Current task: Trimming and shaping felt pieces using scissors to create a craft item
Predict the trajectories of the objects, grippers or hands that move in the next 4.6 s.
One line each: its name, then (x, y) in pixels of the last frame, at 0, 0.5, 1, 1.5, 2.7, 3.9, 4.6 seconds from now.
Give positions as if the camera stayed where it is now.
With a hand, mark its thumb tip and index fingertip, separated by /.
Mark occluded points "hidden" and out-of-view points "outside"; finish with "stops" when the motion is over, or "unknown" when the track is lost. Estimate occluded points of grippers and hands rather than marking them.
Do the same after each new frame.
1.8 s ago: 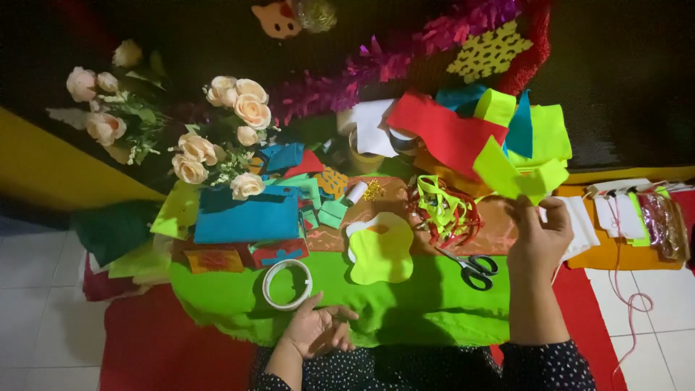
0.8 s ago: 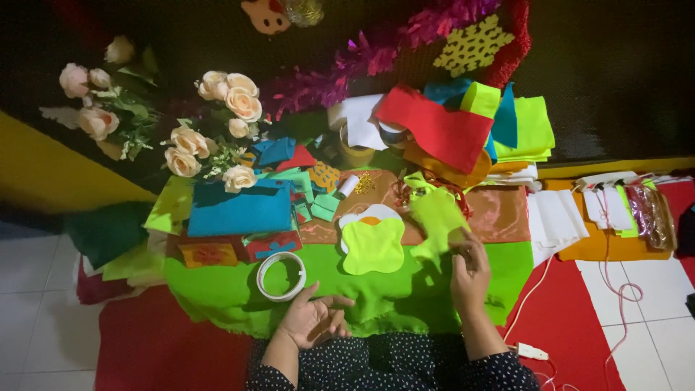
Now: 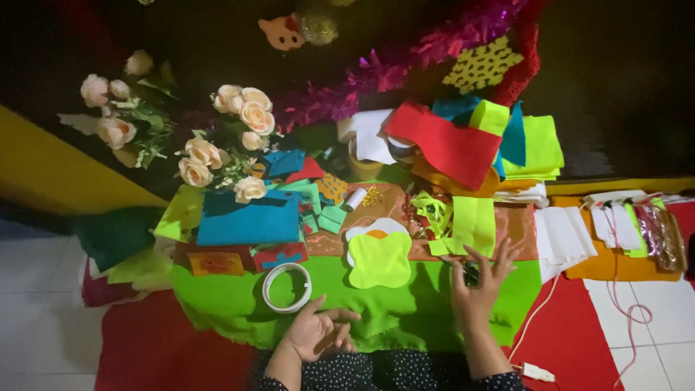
red felt sheet: (445, 143) (445, 146) (439, 144) (503, 112) (384, 323) (381, 311) (387, 311)
wavy neon yellow felt cutout: (379, 260) (379, 260) (379, 260) (379, 260) (379, 260) (379, 260) (401, 245)
left hand: (324, 295)/(358, 318) (325, 297)/(361, 322) (325, 297)/(361, 322) (326, 298)/(363, 322) (336, 330)/(345, 305) (348, 329)/(348, 316) (349, 329)/(351, 317)
right hand: (453, 266)/(461, 252) (478, 180)/(484, 176) (460, 178)/(466, 159) (512, 167)/(537, 137) (435, 340)/(430, 324) (409, 271)/(416, 256) (431, 259)/(434, 246)

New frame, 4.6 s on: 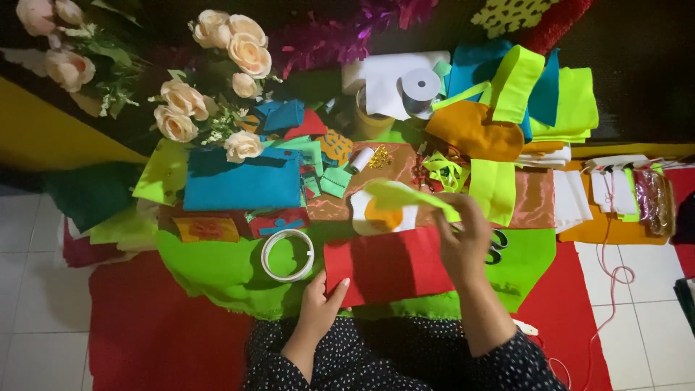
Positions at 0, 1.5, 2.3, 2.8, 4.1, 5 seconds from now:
red felt sheet: (388, 267) (399, 254) (395, 248) (396, 253) (391, 263) (350, 272)
wavy neon yellow felt cutout: (410, 198) (359, 268) (358, 268) (358, 267) (354, 268) (351, 301)
left hand: (346, 285)/(348, 273) (334, 285)/(327, 269) (337, 289)/(324, 266) (335, 287)/(325, 266) (334, 282)/(332, 278) (333, 295)/(330, 278)
right hand: (438, 214)/(444, 200) (387, 259)/(394, 262) (382, 265)/(393, 258) (397, 255)/(404, 256) (434, 258)/(439, 260) (421, 311)/(433, 282)

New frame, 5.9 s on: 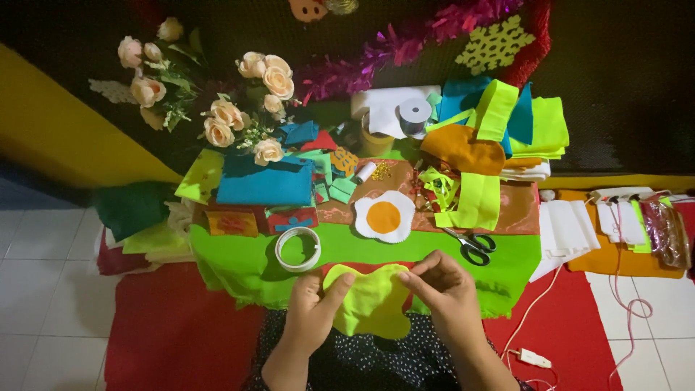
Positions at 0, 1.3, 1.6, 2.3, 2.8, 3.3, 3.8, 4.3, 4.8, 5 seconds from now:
red felt sheet: (367, 268) (391, 264) (393, 271) (373, 289) (362, 292) (375, 290) (345, 324) (363, 268) (314, 251) (313, 246)
wavy neon yellow felt cutout: (368, 300) (381, 307) (381, 314) (372, 289) (361, 274) (370, 289) (398, 293) (375, 260) (368, 253) (367, 250)
left hand: (349, 282)/(354, 279) (363, 310)/(359, 300) (363, 316)/(358, 307) (355, 296)/(354, 281) (352, 292)/(346, 272) (357, 304)/(358, 280) (301, 344)/(331, 290) (373, 341)/(382, 277) (347, 281)/(338, 245) (341, 273)/(337, 245)
right hand: (404, 279)/(412, 276) (403, 275)/(403, 277) (398, 284)/(398, 285) (398, 287)/(397, 263) (396, 292)/(396, 271) (409, 281)/(402, 262) (422, 273)/(423, 265) (405, 266)/(402, 247) (398, 280)/(406, 255) (425, 266)/(424, 245)

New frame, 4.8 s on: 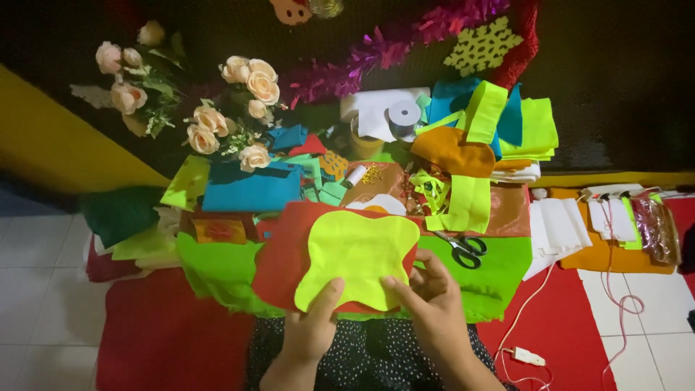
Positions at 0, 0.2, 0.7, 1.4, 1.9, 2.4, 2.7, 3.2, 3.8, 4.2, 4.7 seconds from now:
red felt sheet: (304, 258) (302, 254) (313, 249) (321, 254) (341, 274) (356, 287) (357, 289) (357, 284) (359, 283) (365, 287) (372, 292)
wavy neon yellow felt cutout: (358, 258) (357, 256) (350, 282) (330, 304) (321, 331) (314, 337) (314, 339) (312, 330) (316, 332) (321, 336) (325, 338)
black-handled scissors: (460, 248) (460, 248) (465, 247) (471, 259) (443, 352) (422, 364) (423, 361) (421, 348) (421, 352) (417, 352) (412, 347)
left hand: (338, 289)/(328, 252) (331, 280)/(327, 251) (329, 285)/(319, 258) (318, 290)/(312, 269) (320, 315)/(311, 223) (313, 324)/(347, 266) (311, 323)/(349, 270) (309, 314)/(352, 262) (311, 315)/(355, 263) (315, 319)/(362, 268) (323, 321)/(368, 272)
right hand: (390, 286)/(397, 260) (417, 270)/(417, 248) (473, 263)/(478, 249) (472, 274)/(480, 264) (437, 376)/(412, 349) outside/(395, 358) outside/(401, 356) (414, 386)/(418, 357) (417, 390)/(423, 365) (410, 390)/(417, 365) (404, 383)/(408, 355)

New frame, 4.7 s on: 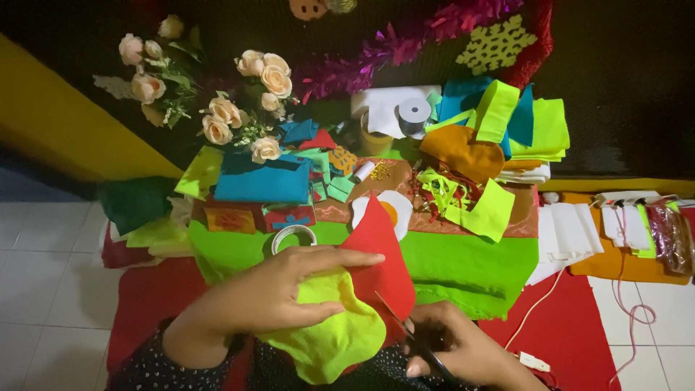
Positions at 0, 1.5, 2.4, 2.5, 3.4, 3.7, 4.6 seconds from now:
red felt sheet: (376, 282) (390, 285) (390, 286) (390, 285) (390, 288) (386, 287) (381, 290)
black-handled scissors: (414, 340) (410, 330) (409, 330) (409, 329) (406, 325) (403, 320) (400, 316)
left hand: (326, 308)/(373, 262) (339, 315)/(387, 268) (339, 317)/(387, 270) (338, 317)/(387, 271) (341, 320)/(389, 272) (343, 303)/(384, 268) (337, 303)/(380, 265)
right hand: (404, 374)/(409, 347) (401, 361)/(398, 337) (401, 362)/(398, 340) (402, 364)/(400, 341) (397, 352)/(396, 328) stops

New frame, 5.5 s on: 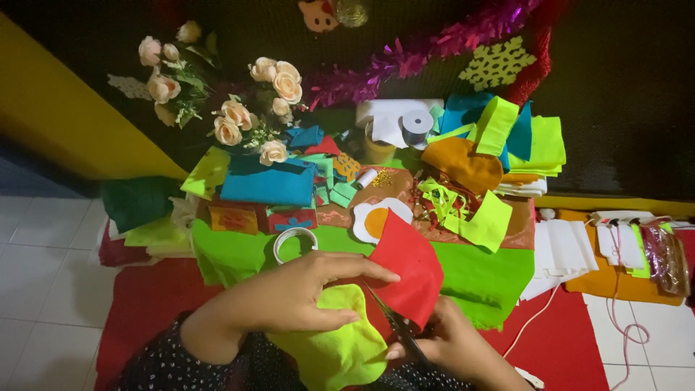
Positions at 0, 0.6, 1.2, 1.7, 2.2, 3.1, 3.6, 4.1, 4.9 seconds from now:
neon yellow felt scrap: (486, 223) (486, 223) (486, 223) (486, 223) (486, 223) (486, 223) (486, 223) (499, 221) (527, 115)
red felt sheet: (375, 310) (374, 313) (369, 313) (357, 311) (367, 342) (351, 316) (356, 313) (340, 307) (348, 288)
wavy neon yellow felt cutout: (331, 339) (332, 340) (328, 342) (326, 333) (348, 345) (334, 326) (339, 322) (328, 319) (341, 307)
black-handled scissors: (399, 327) (397, 324) (395, 325) (461, 288) (466, 276) (544, 156) (518, 244) (524, 241) (586, 146)
small red felt offcut: hidden hidden hidden (375, 251) (407, 291) (494, 150) (474, 143) stops
left hand: (345, 318)/(388, 281) (346, 321)/(390, 285) (343, 321)/(385, 284) (330, 314)/(367, 260) (352, 359)/(399, 310) (333, 318)/(348, 284) (335, 311)/(346, 271) (320, 304)/(327, 264) (326, 285)/(328, 260)
right hand: (391, 357)/(397, 334) (393, 356)/(392, 316) (391, 356)/(396, 322) (453, 310)/(429, 293) (435, 290)/(442, 274) (520, 156)/(538, 153) (499, 249)/(523, 238) (506, 249)/(526, 237) (559, 143)/(585, 143)

